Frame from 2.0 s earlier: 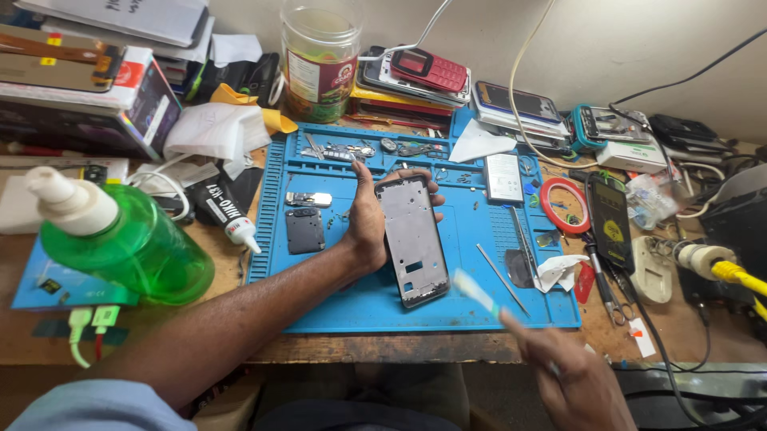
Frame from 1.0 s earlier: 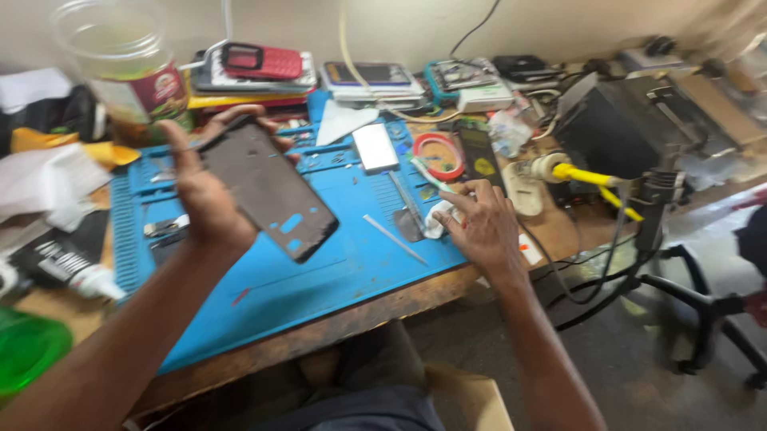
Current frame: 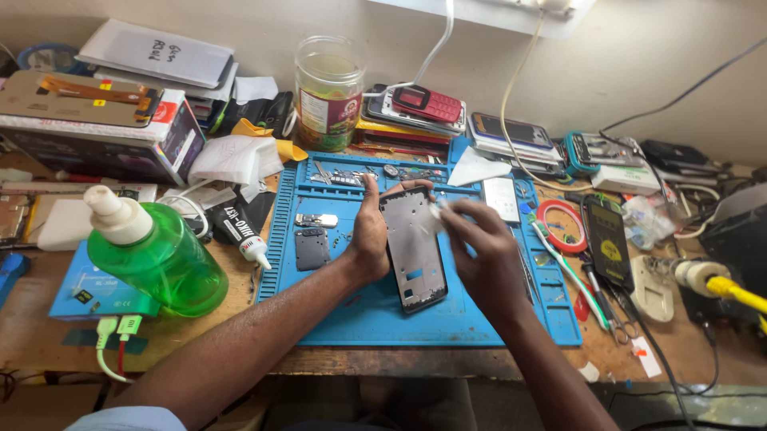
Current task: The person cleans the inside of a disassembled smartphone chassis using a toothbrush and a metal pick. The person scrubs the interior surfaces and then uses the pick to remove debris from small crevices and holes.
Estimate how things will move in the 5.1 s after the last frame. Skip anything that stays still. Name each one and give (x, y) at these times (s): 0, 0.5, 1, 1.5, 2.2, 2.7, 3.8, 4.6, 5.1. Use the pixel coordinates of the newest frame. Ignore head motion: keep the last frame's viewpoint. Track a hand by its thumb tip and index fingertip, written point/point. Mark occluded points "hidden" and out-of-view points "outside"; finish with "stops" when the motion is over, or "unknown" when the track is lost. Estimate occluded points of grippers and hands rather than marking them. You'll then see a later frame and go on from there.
smartphone chassis: (413, 249) (409, 248) (405, 243) (405, 238) (377, 250) (221, 335) (385, 296) (410, 296) (415, 292)
crumpled white tissue: (433, 215) (412, 205) (406, 304) (455, 274) (516, 282) (535, 282) stops
left hand: (362, 173)/(428, 186) (362, 174)/(428, 187) (353, 165)/(420, 178) (350, 172)/(419, 183) (260, 199)/(360, 168) (123, 312)/(172, 284) (318, 267)/(340, 240) (361, 311)/(340, 249) (367, 326)/(359, 256)
right hand: (448, 232)/(443, 213) (428, 224)/(416, 202) (426, 309)/(417, 303) (461, 298)/(452, 283) (533, 293)/(529, 266) (543, 290)/(578, 263) (428, 349)/(442, 268) (450, 334)/(441, 252) (469, 324)/(478, 286)

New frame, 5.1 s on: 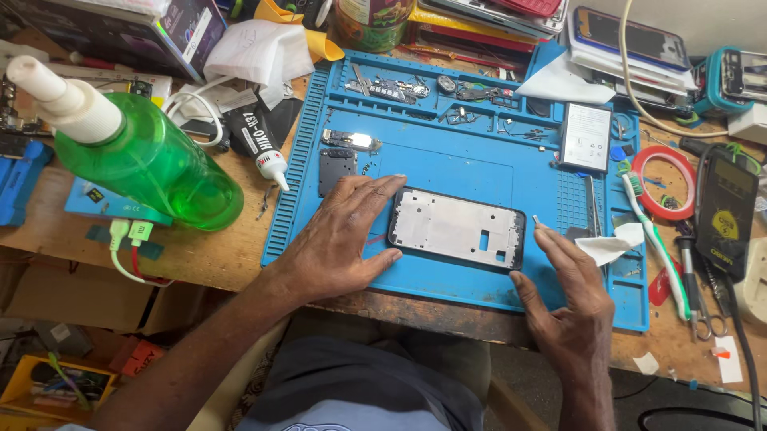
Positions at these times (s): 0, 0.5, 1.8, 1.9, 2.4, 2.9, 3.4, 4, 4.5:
thin metal pick: (542, 229) (542, 229) (542, 229) (542, 229) (542, 229) (542, 229) (547, 262) (536, 358) (592, 324)
left hand: (394, 256)/(398, 176) (394, 247)/(400, 181) (445, 316)/(464, 243) (458, 333)/(477, 265) (465, 345)/(488, 286) (476, 418)/(502, 359) (470, 415)/(497, 355) (485, 373)/(486, 363) (399, 265)/(402, 177)
right hand: (514, 277)/(539, 236) (520, 269)/(548, 229) (564, 288)/(568, 245) (566, 285)/(573, 242) (562, 255)/(562, 224) (558, 287)/(558, 230) (557, 285)/(561, 228) (534, 359)/(562, 331) (559, 298)/(554, 291)

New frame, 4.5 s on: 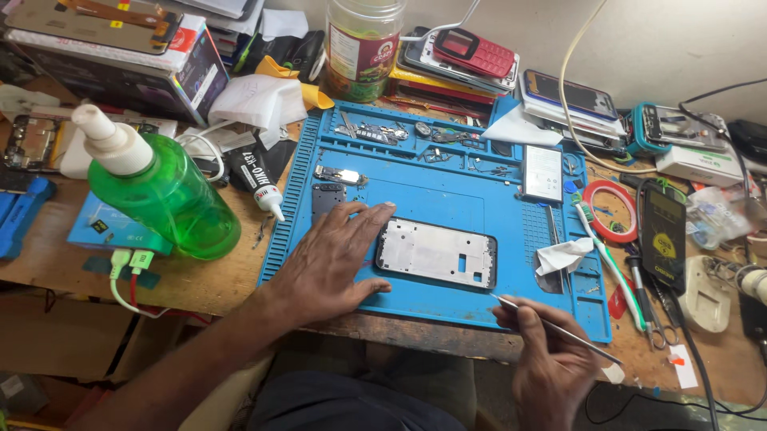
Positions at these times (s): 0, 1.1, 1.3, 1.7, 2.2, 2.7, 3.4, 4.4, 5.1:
thin metal pick: (556, 328) (457, 206) (405, 215) (516, 213) (409, 217) (416, 221) (417, 221) (539, 260) (534, 263)
left hand: (386, 288)/(386, 208) (390, 282)/(379, 226) (388, 287)/(378, 224) (385, 289)/(374, 223) (388, 294)/(377, 216) (386, 292)/(375, 219) (384, 295)/(375, 222) (393, 228)/(387, 231) (400, 233)/(398, 226)
right hand: (528, 310)/(523, 304) (439, 220)/(446, 211) (396, 225)/(404, 219) (490, 219)/(501, 215) (396, 224)/(406, 221) (400, 225)/(406, 223) (397, 224)/(405, 224) (510, 253)/(523, 253) (505, 259)/(518, 249)

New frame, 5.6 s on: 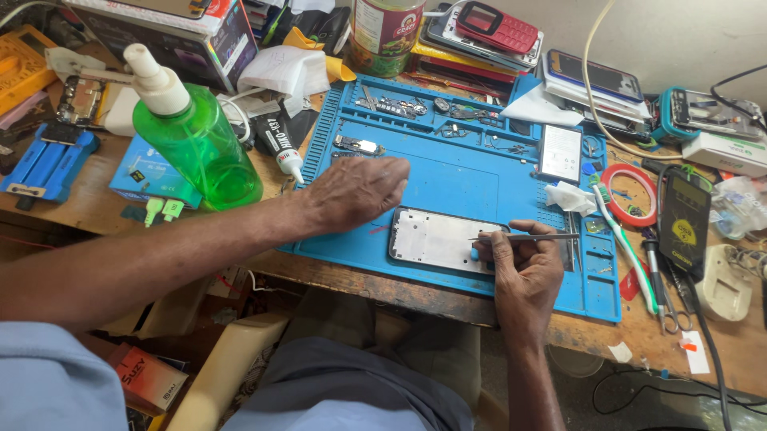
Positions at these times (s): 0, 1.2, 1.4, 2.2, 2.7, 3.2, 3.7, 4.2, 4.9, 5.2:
smartphone chassis: (446, 241) (433, 234) (431, 234) (426, 236) (425, 234) (424, 232) (424, 233) (422, 234) (425, 243) (419, 238)
thin metal pick: (525, 237) (449, 212) (441, 214) (425, 216) (424, 214) (423, 213) (423, 215) (422, 216) (463, 192) (473, 212)
left hand: (403, 185)/(389, 181) (379, 247)/(375, 215) (380, 246)/(375, 215) (379, 245)/(375, 212) (377, 245)/(373, 212) (377, 243)/(373, 212) (379, 242)/(373, 210) (378, 241)/(373, 211) (371, 261)/(372, 196) (378, 224)/(379, 200)
right hand: (498, 236)/(511, 226) (464, 226)/(442, 206) (457, 228)/(436, 209) (436, 226)/(423, 212) (436, 228)/(424, 210) (434, 224)/(422, 211) (435, 225)/(422, 212) (438, 231)/(425, 216) (444, 205)/(443, 197) (453, 218)/(457, 210)

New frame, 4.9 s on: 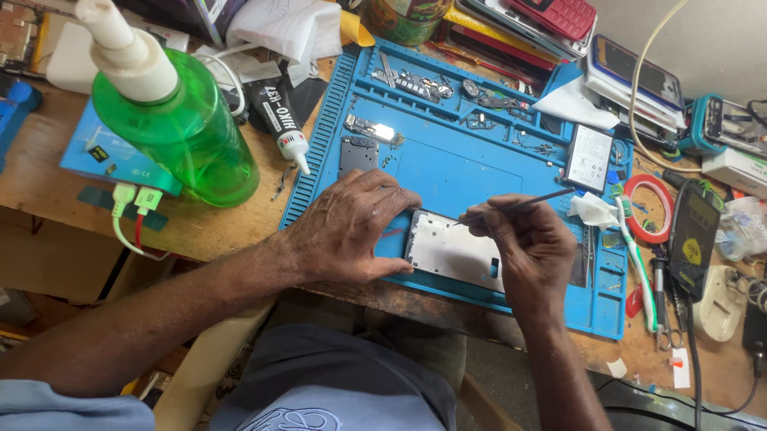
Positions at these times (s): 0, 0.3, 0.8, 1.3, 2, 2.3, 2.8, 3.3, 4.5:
smartphone chassis: (458, 251) (450, 244) (450, 244) (450, 244) (450, 244) (438, 234) (438, 233) (439, 234) (465, 244)
thin metal pick: (515, 206) (524, 230) (514, 266) (491, 246) (476, 210) (456, 199) (462, 202) (460, 203) (614, 325)
left hand: (404, 273)/(414, 201) (414, 232)/(417, 203) (408, 204)/(402, 194) (374, 180)/(376, 179) (390, 256)/(401, 165) (392, 254)/(407, 166) (390, 253)/(404, 167) (393, 248)/(404, 167) (414, 280)/(435, 179)
right hand: (490, 217)/(490, 208) (500, 233)/(504, 224) (500, 256)/(507, 245) (478, 248)/(482, 235) (451, 207)/(453, 203) (435, 195)/(440, 195) (439, 198)/(441, 198) (436, 200)/(438, 201) (601, 295)/(613, 307)

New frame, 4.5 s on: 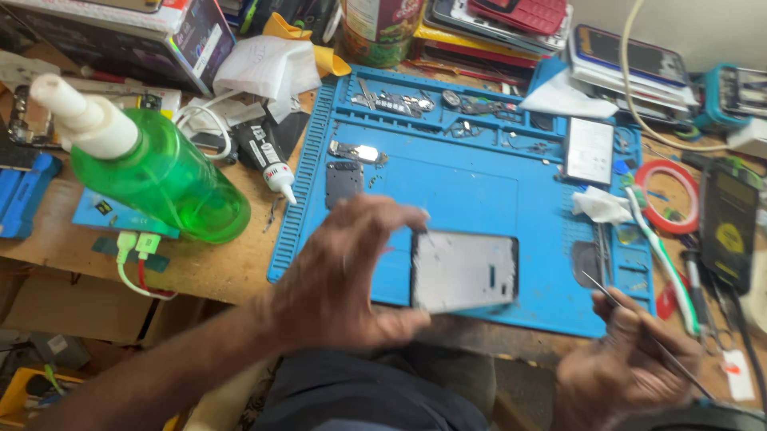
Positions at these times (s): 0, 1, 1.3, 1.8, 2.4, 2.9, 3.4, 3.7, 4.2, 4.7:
smartphone chassis: (465, 272) (458, 246) (458, 250) (452, 250) (450, 254) (455, 255) stops
thin metal pick: (650, 339) (493, 339) (520, 273) (452, 268) (465, 268) (485, 276) (537, 258) (519, 263) (546, 240) (549, 232)
left hand: (417, 313)/(419, 216) (414, 328)/(411, 319) (407, 304)/(408, 212) (412, 302)/(402, 206) (410, 301)/(400, 212) (411, 296)/(417, 212) (409, 297)/(420, 226) stops
right hand: (629, 308)/(646, 319) (461, 331)/(460, 318) (496, 262)/(499, 243) (435, 259)/(435, 240) (442, 255)/(439, 238) (462, 250)/(461, 235) (503, 240)/(501, 228) (502, 246)/(500, 234) (521, 232)/(520, 221) (523, 224)/(522, 215)

